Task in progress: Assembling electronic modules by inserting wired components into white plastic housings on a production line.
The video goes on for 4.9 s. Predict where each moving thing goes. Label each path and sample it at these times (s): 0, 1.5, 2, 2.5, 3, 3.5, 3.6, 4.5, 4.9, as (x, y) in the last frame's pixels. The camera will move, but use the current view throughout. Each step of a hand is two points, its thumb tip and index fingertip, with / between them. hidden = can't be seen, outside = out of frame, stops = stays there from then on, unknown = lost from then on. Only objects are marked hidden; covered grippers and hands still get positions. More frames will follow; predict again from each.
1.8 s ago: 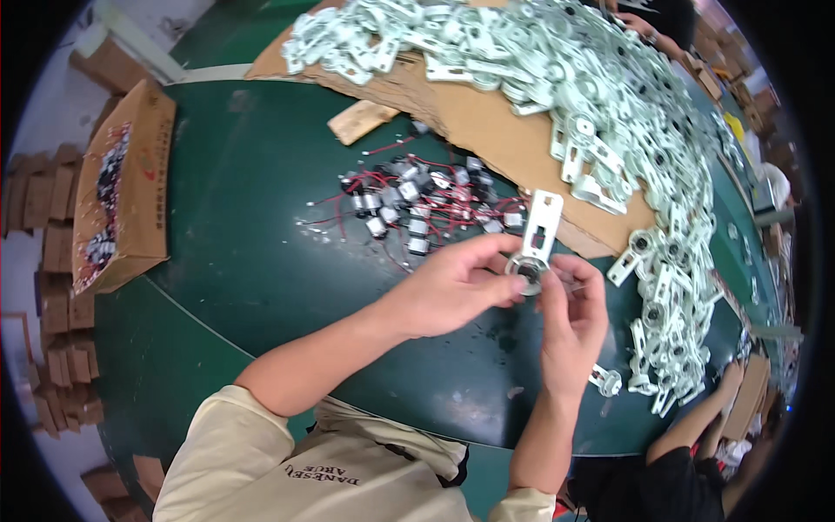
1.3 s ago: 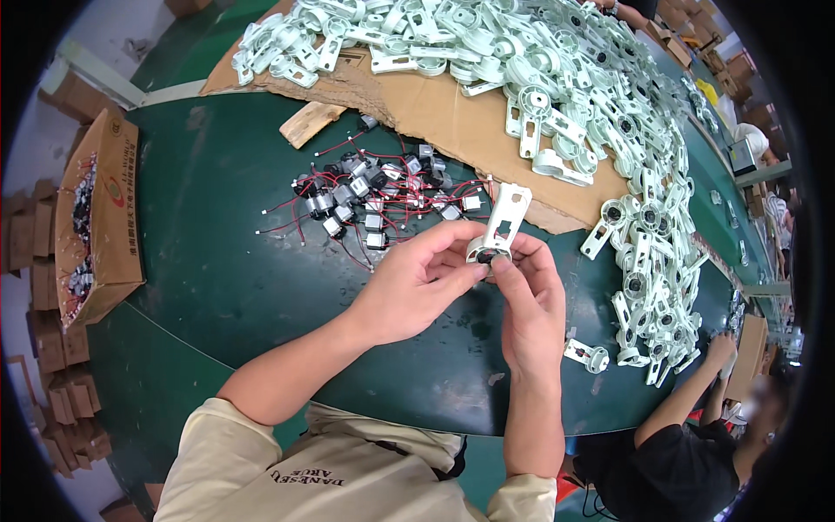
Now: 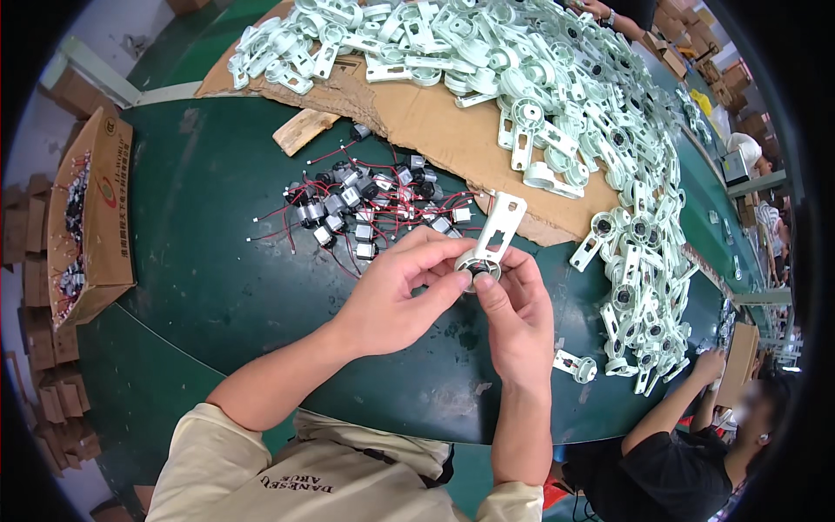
white plastic housing: (552, 181) (552, 181) (429, 138) (348, 102) (348, 102) (348, 102) (348, 102) (348, 102) (366, 97)
small motor with red wires: hidden hidden (463, 212) (470, 218) (477, 266) (515, 270) (508, 275) (502, 288) (522, 286)
left hand: (465, 284)/(477, 244) (484, 323)/(494, 302) (489, 324)/(491, 310) (487, 350)/(465, 340) (480, 343)/(462, 330) (472, 286)/(473, 267) (468, 276)/(468, 270) (438, 189)/(426, 170) (357, 125)/(349, 106)
right hand: (478, 277)/(485, 249) (571, 240)/(582, 221) (506, 153)/(500, 114) (459, 258)/(475, 234) (452, 267)/(473, 250) (515, 265)/(519, 251) (519, 267)/(522, 251) (494, 275)/(487, 265) (516, 260)/(508, 262)

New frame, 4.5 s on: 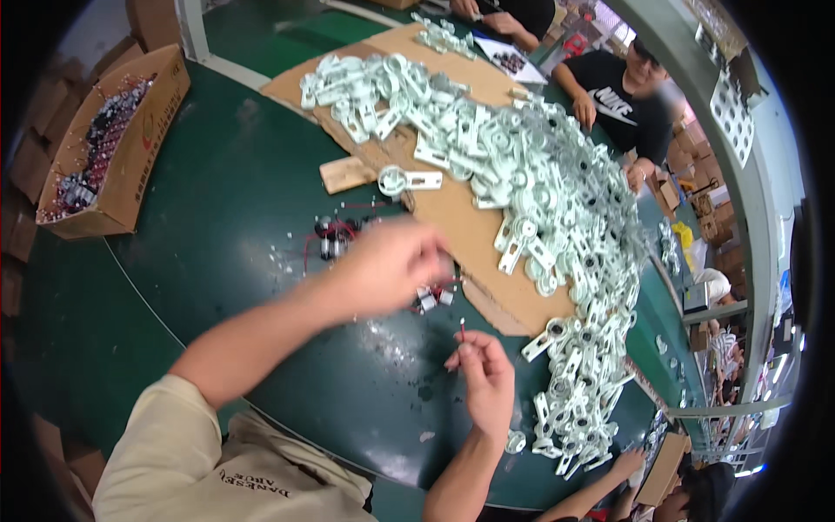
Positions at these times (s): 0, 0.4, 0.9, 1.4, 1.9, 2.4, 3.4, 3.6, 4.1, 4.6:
white plastic housing: (407, 181) (416, 177) (461, 315) (459, 318) (459, 319) (459, 323) (437, 294) (435, 291) (437, 292) (462, 319)
small motor with red wires: (467, 359) (484, 361) (476, 366) (468, 373) (469, 374) (470, 375) (455, 364) (447, 366) (467, 356) (460, 347)
left hand: (445, 270)/(439, 251) (396, 194)/(395, 175) (440, 326)/(458, 315) (441, 343)/(454, 326) (445, 343)/(451, 321) (443, 343)/(450, 325) (428, 305)/(434, 284) (427, 301)/(434, 277) (429, 302)/(437, 274) (443, 340)/(451, 320)
right hand: (463, 347)/(458, 339) (484, 340)/(477, 341) (457, 341)/(462, 344) (448, 348)/(455, 353) (449, 348)/(459, 356) (450, 351)/(459, 356) (439, 358)/(446, 344) (427, 368)/(436, 351) (448, 358)/(465, 343) (444, 356)/(462, 338)

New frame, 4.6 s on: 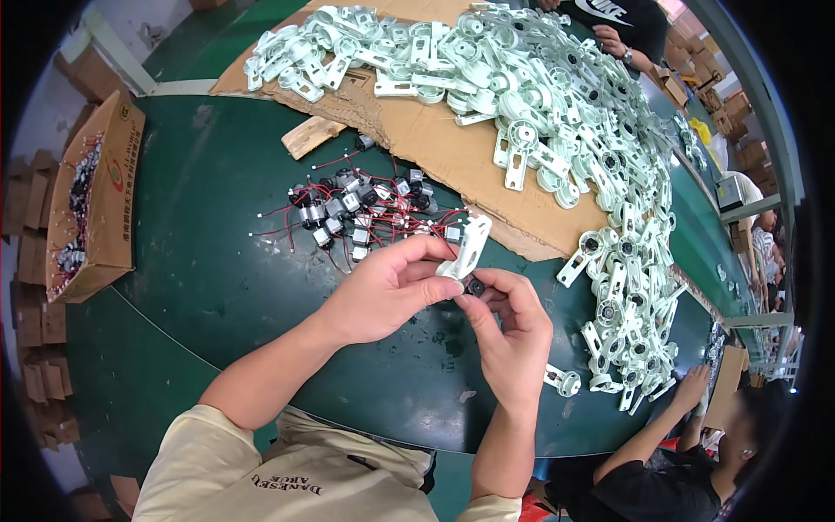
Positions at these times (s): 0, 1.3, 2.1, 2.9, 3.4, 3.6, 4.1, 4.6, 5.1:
white plastic housing: (466, 253) (460, 253) (482, 267) (426, 238) (442, 253) (607, 253) hidden hidden hidden
small motor with red wires: (475, 287) (457, 285) (466, 291) (421, 270) (437, 283) hidden hidden hidden hidden
small motor with red wires: hidden hidden hidden hidden hidden hidden hidden (467, 255) (464, 281)
left hand: (452, 283)/(458, 257) (453, 289)/(468, 264) (451, 302)/(464, 270) (407, 274)/(417, 249) (434, 294)/(436, 261) (441, 292)/(432, 300) (463, 313)/(499, 270) (480, 359)/(503, 326) (430, 262)/(443, 237)
right hand: (460, 302)/(476, 276) (468, 294)/(474, 281) (478, 285)/(480, 269) (426, 274)/(433, 250) (446, 285)/(456, 266) (585, 281)/(603, 275) (531, 260)/(547, 237) (459, 259)/(465, 236) (476, 284)/(466, 276)

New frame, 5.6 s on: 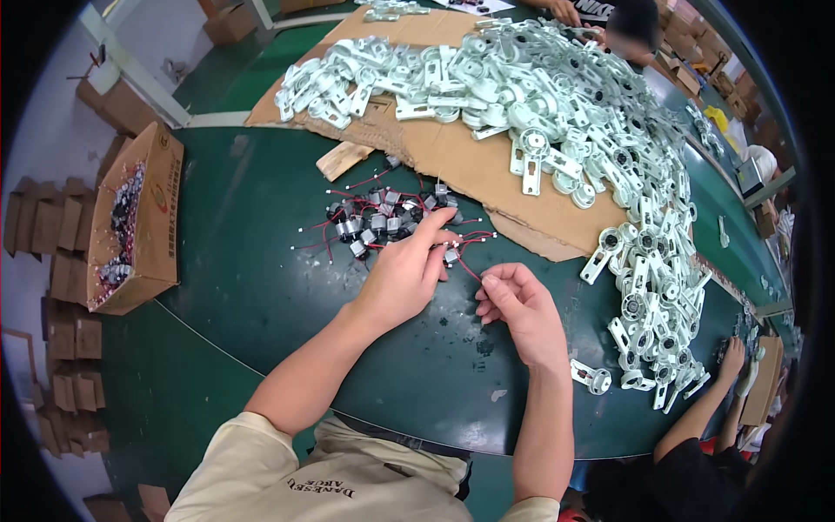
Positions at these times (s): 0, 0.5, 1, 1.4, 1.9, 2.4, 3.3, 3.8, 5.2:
white plastic housing: (532, 161) (532, 161) (532, 161) (532, 161) (532, 161) (520, 147) (477, 271) (487, 254) (492, 252)
small motor with red wires: (496, 295) (499, 284) (496, 286) hidden hidden hidden hidden hidden (521, 316)
left hand: (442, 250)/(448, 211) (447, 255)/(446, 216) (453, 258)/(455, 226) (450, 259)/(451, 237) (455, 249)/(468, 240) (523, 161)/(500, 129) (467, 271)/(456, 245) (481, 281)/(491, 257) (483, 283)/(491, 260)
right hand: (490, 278)/(479, 275) (477, 264)/(478, 264) (481, 258)/(479, 263) (470, 263)/(473, 265) (531, 257)/(522, 264) (542, 256)/(537, 261) (511, 278)/(512, 281) (503, 286)/(506, 280) (495, 289)/(503, 287)

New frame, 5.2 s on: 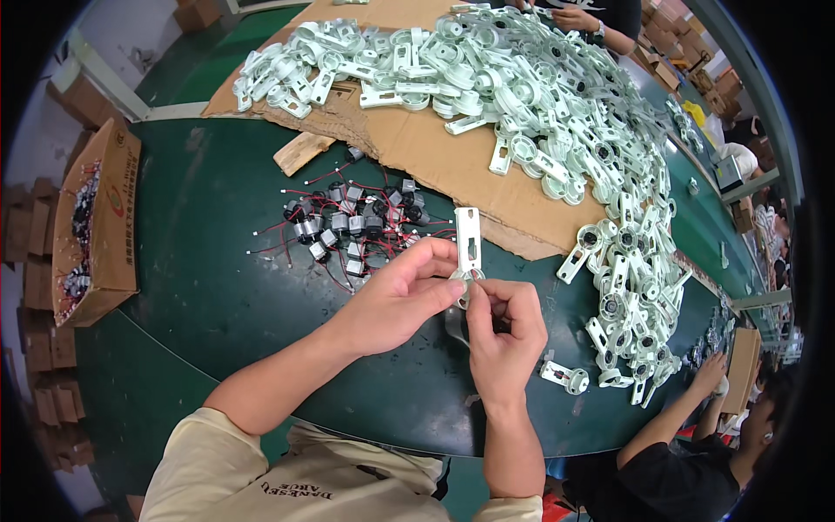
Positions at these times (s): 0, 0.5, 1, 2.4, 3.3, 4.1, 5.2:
white plastic housing: (468, 254) (471, 259) (469, 262) (479, 257) (480, 250) (496, 262) (498, 257)
small motor with red wires: (500, 321) (501, 319) hidden (482, 286) (470, 283) (480, 288) (484, 286)

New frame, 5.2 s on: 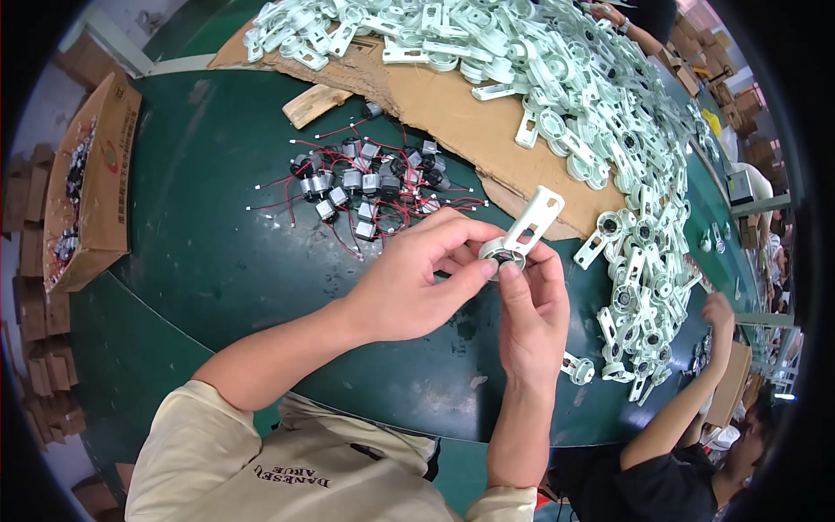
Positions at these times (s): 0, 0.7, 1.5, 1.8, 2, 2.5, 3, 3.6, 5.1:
small motor with red wires: hidden hidden (376, 228) (373, 228) (431, 246) (462, 246) (478, 243) hidden hidden
left hand: (487, 273)/(498, 236) (476, 282)/(488, 235) (518, 400)/(573, 404) (518, 401)/(561, 389) (507, 329)/(539, 304) (433, 224)/(460, 205) (431, 253)/(439, 230) outside unknown
right hand: (506, 265)/(515, 239) (512, 254)/(520, 237) (485, 244)/(483, 231) (432, 246)/(440, 236) (486, 262)/(496, 258) (571, 250)/(576, 245) (483, 242)/(474, 243) (565, 245)/(547, 248) (609, 241)/(602, 241)

